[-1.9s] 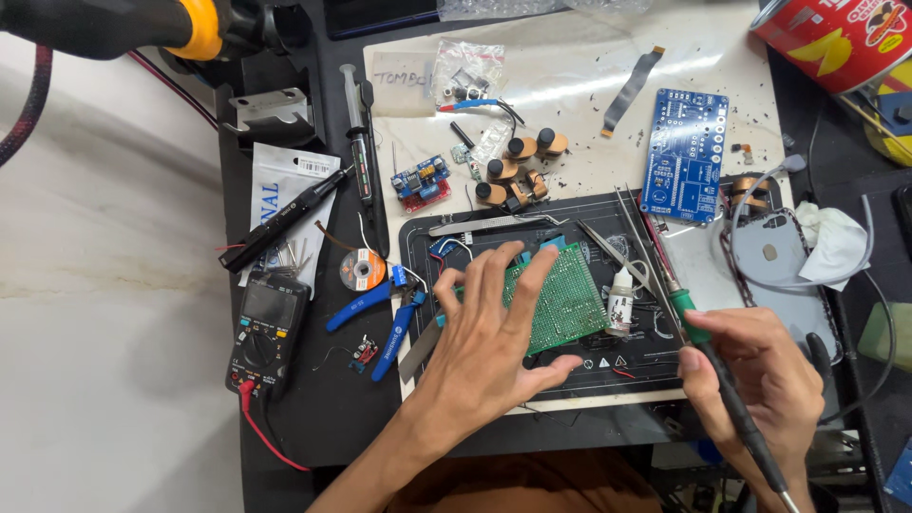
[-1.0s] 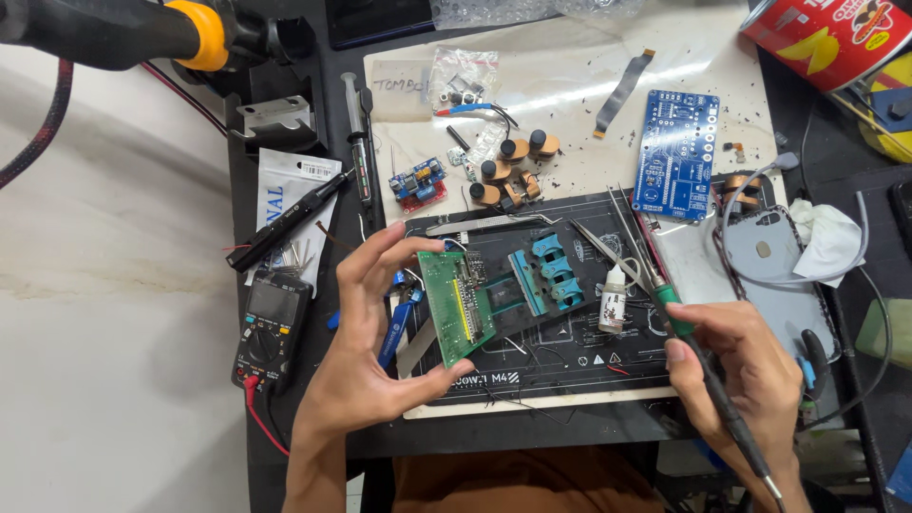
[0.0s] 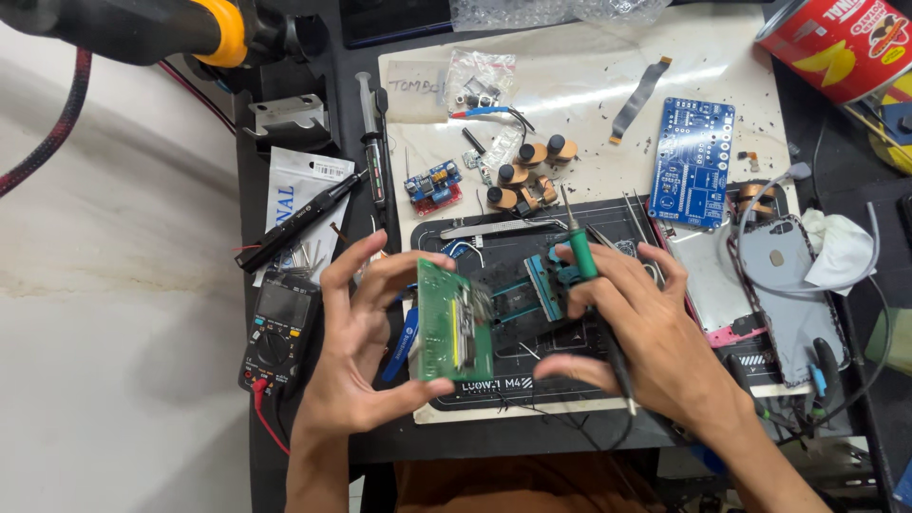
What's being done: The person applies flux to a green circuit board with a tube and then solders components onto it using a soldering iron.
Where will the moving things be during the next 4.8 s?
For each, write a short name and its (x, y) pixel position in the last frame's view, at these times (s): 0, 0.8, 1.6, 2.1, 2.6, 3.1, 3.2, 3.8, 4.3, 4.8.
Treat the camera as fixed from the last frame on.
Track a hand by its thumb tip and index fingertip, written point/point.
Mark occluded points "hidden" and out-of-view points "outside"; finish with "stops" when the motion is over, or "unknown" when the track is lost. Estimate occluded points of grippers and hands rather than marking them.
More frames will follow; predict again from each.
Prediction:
green circuit board: (456, 325) (510, 375) (543, 328) (542, 282) (576, 275) (572, 283) stops
soldering iron with green and black handle: (596, 296) (569, 326) (613, 293) (662, 268) (679, 242) (643, 237) stops
left hand: (456, 386)/(383, 231) (488, 327)/(489, 250) (554, 409)/(550, 306) (575, 366)/(524, 219) (615, 348)/(558, 208) (556, 360)/(485, 251) (524, 351)/(454, 270) (502, 352)/(462, 291) (495, 357)/(431, 303) (503, 362)/(447, 313)
right hand: (543, 378)/(581, 311) (519, 455)/(555, 351) (570, 447)/(600, 302) (589, 387)/(649, 281) (606, 348)/(669, 263) (586, 345)/(633, 260) (581, 348)/(631, 262) (581, 342)/(632, 260) stops

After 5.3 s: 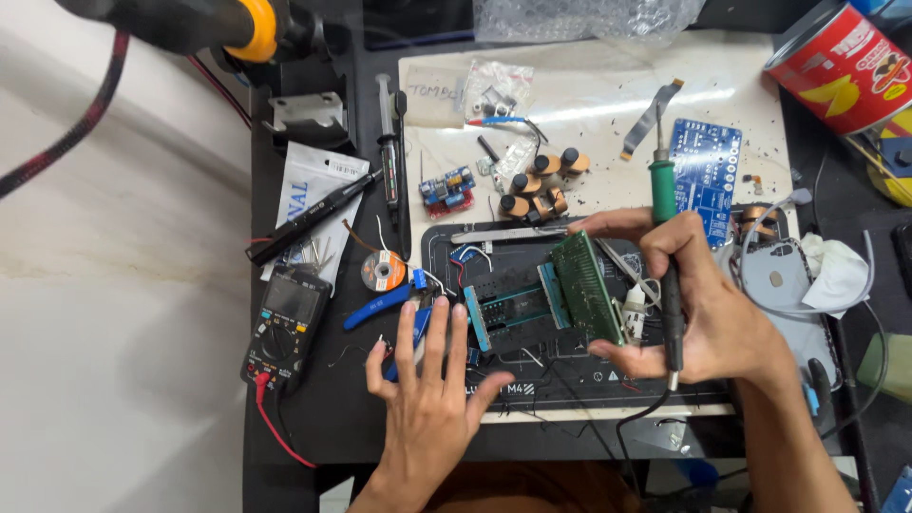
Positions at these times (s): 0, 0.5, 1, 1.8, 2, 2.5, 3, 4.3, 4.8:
green circuit board: (587, 289) (593, 293) (582, 286) (595, 278) (594, 277) (598, 285) (598, 285) (625, 281) (622, 282)
soldering iron with green and black handle: (667, 245) (664, 254) (648, 243) (685, 243) (686, 240) (686, 245) (684, 242) (725, 241) (724, 242)
teal and black PCB holder clamp: (532, 299) (550, 298) (554, 289) (527, 294) (526, 294) (528, 300) stops
left hand: (511, 378)/(457, 313) (528, 358)/(528, 253) (515, 346)/(519, 247) (449, 321)/(456, 295) (460, 322)/(456, 299) (464, 328)/(458, 307) (465, 328)/(459, 307) (455, 329)/(458, 308) (459, 334)/(455, 302)
right hand: (600, 350)/(653, 269) (592, 358)/(656, 276) (591, 350)/(631, 266) (619, 339)/(675, 260) (623, 336)/(676, 260) (630, 342)/(677, 263) (631, 344)/(675, 263) (657, 337)/(713, 260) (661, 338)/(716, 262)

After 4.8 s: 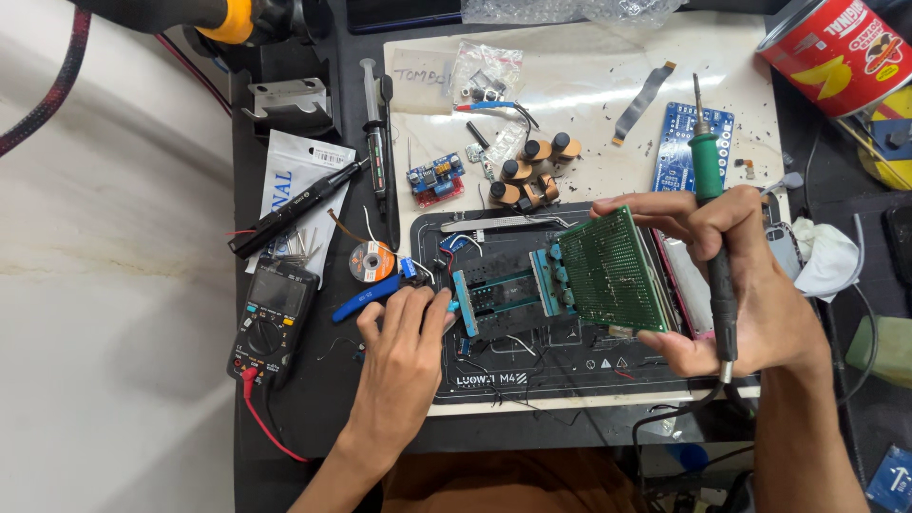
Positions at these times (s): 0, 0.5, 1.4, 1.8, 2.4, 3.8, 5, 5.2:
green circuit board: (611, 271) (612, 275) (610, 278) (599, 281) (593, 280) (589, 285) (585, 310) (583, 311)
soldering iron with green and black handle: (711, 228) (711, 232) (715, 237) (696, 241) (686, 238) (720, 309) (705, 388) (699, 399)
left hand: (448, 327)/(443, 296) (441, 328)/(442, 295) (464, 354)/(461, 309) (472, 356)/(470, 312) (465, 359)/(461, 321) (475, 359)/(472, 319) (472, 367)/(458, 318) (530, 398)/(482, 310)
right hand: (650, 326)/(704, 248) (643, 332)/(701, 251) (644, 338)/(698, 254) (632, 339)/(680, 259) (626, 333)/(676, 260) (583, 348)/(671, 325) (580, 380)/(667, 378) (582, 395)/(649, 394)

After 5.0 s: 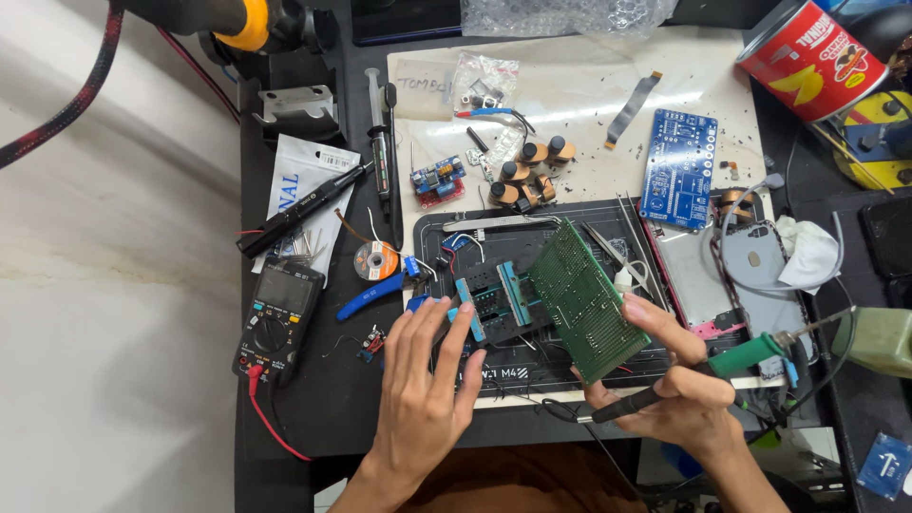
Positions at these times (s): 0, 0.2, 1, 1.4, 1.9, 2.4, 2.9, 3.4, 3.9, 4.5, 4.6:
green circuit board: (587, 301) (585, 303) (564, 323) (576, 315) (612, 289) (595, 260) (586, 262) (584, 264) (581, 268) (573, 266) (569, 266)
soldering iron with green and black handle: (704, 372) (698, 384) (654, 415) (722, 385) (728, 255) (701, 246) (694, 241) (688, 242) (685, 246) (678, 252) (683, 246)
teal and black PCB holder clamp: (516, 295) (530, 292) (530, 292) (530, 292) (530, 292) (530, 292) (530, 292) (529, 291) (529, 291) (537, 293) (537, 293)
left hand: (479, 357)/(466, 307) (535, 384)/(490, 297) (583, 416)/(544, 257) (602, 424)/(533, 232) (551, 357)/(475, 241) (502, 386)/(478, 330) (493, 367)/(479, 320) (478, 361)/(463, 318) (481, 362)/(475, 322) (517, 312)/(511, 295) (510, 305)/(505, 292)
right hand: (583, 370)/(667, 362) (586, 385)/(650, 380) (579, 417)/(633, 413) (606, 404)/(691, 398) (593, 352)/(696, 277) (558, 302)/(662, 241) (558, 282)/(659, 240) (561, 282)/(657, 243) (561, 282)/(655, 246) (534, 302)/(635, 253) (547, 296)/(644, 253)

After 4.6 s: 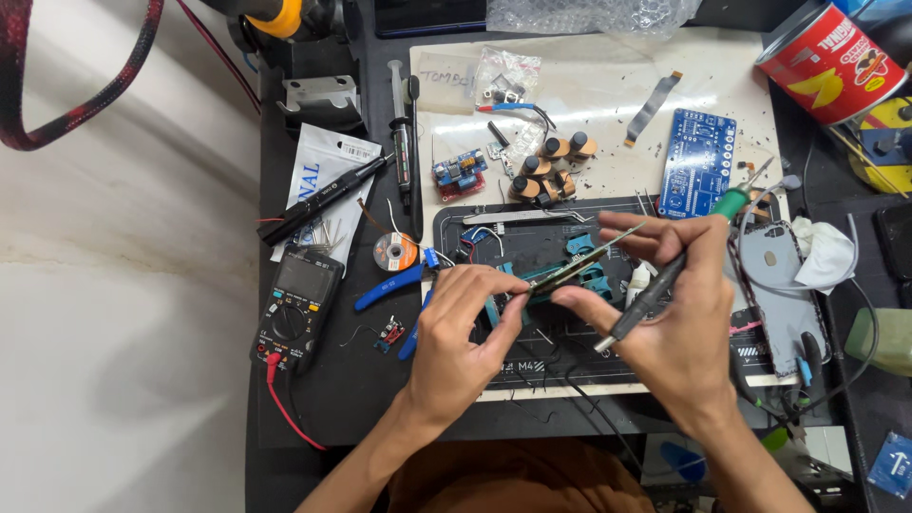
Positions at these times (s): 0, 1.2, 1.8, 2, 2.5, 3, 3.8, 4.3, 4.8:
green circuit board: (581, 262) (551, 278) (553, 281) (554, 278) (553, 282) (563, 280) (561, 295) (587, 267) (707, 234)
soldering iron with green and black handle: (695, 242) (708, 240) (709, 245) (718, 242) (709, 241) (727, 241) (726, 259) (797, 254) (887, 345)
left hand: (521, 301)/(517, 288) (484, 357)/(475, 330) (480, 363)/(486, 324) (473, 357)/(480, 319) (479, 350)/(473, 312) (482, 349)/(477, 312) (484, 333)/(478, 294) (532, 321)/(517, 277) (600, 304)/(583, 261)
right hand: (559, 292)/(656, 249) (610, 263)/(679, 263) (613, 267)/(675, 263) (614, 260)/(672, 256) (612, 264)/(668, 258) (628, 260)/(688, 256) (628, 277)/(691, 278) (684, 237)/(743, 248) (809, 227)/(814, 221)

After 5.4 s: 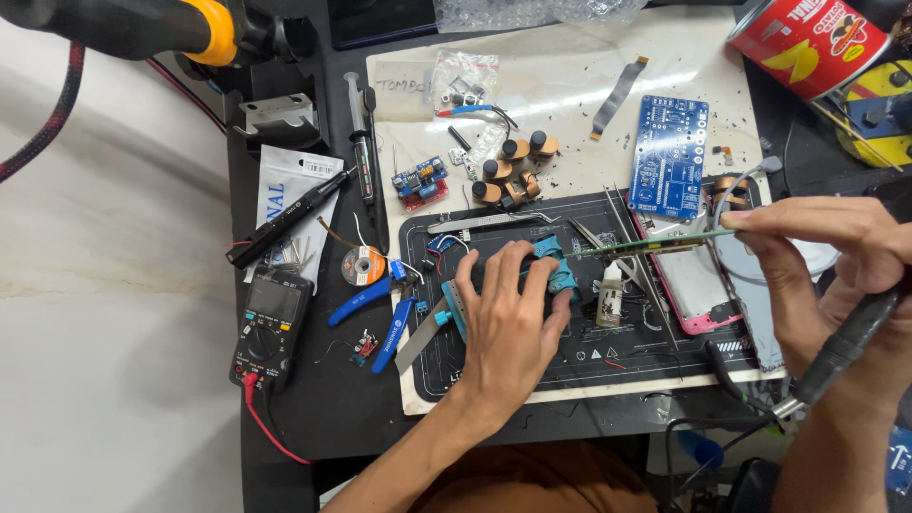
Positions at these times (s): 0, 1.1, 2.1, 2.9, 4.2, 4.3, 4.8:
green circuit board: (648, 244) (630, 258) (582, 252) (620, 242) (500, 298) stops
soldering iron with green and black handle: (864, 313) (851, 294) (783, 300) (841, 292) (653, 267) (656, 264) (648, 266)
teal and black PCB holder clamp: (513, 291) (515, 293) (499, 301) (507, 299) (495, 297) stops
left hand: (566, 299)/(553, 264) (576, 321)/(556, 275) (554, 345)/(548, 301) (559, 304)/(556, 282) (413, 296)/(419, 273) (414, 303)/(416, 280) (447, 337)/(440, 315)
right hand: (752, 233)/(784, 237) (720, 241)/(748, 239) (669, 239)/(695, 245) (717, 229)/(746, 231) (556, 282)/(615, 282) stops

